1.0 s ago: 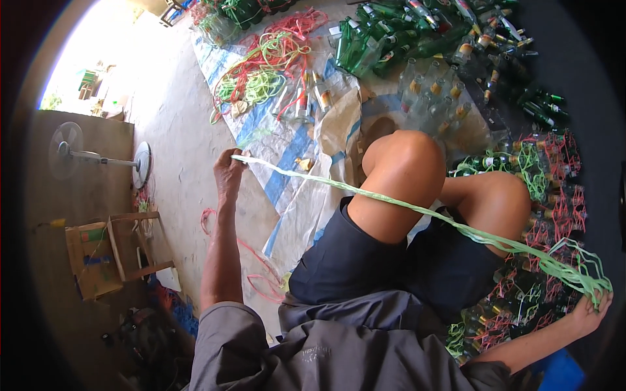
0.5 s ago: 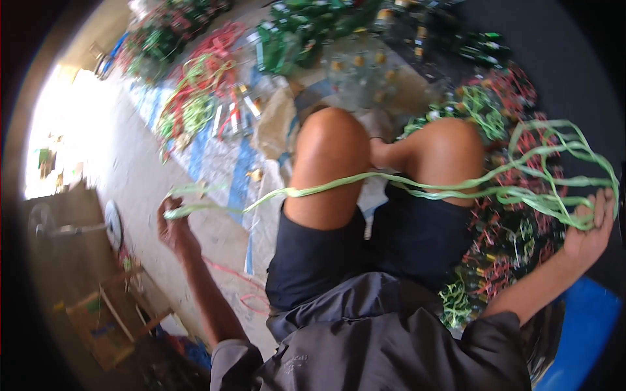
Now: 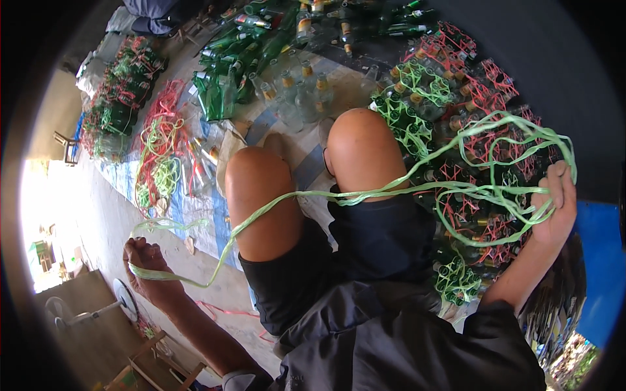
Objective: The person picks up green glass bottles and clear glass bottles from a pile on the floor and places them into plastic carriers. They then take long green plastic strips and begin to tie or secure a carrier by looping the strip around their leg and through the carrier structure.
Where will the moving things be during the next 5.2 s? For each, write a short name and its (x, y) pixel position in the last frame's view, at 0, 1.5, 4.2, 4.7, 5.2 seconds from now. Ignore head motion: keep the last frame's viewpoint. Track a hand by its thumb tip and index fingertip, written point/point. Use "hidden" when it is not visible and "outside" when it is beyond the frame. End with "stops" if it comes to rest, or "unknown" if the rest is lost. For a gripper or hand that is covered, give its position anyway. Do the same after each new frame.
long green plastic strips: (401, 186) (291, 189) (328, 129) (390, 166) (403, 178)
right hand: (566, 169)/(559, 171) (396, 212)/(393, 219) (375, 211)/(380, 205) (404, 203)/(405, 197) (398, 202)/(405, 171)

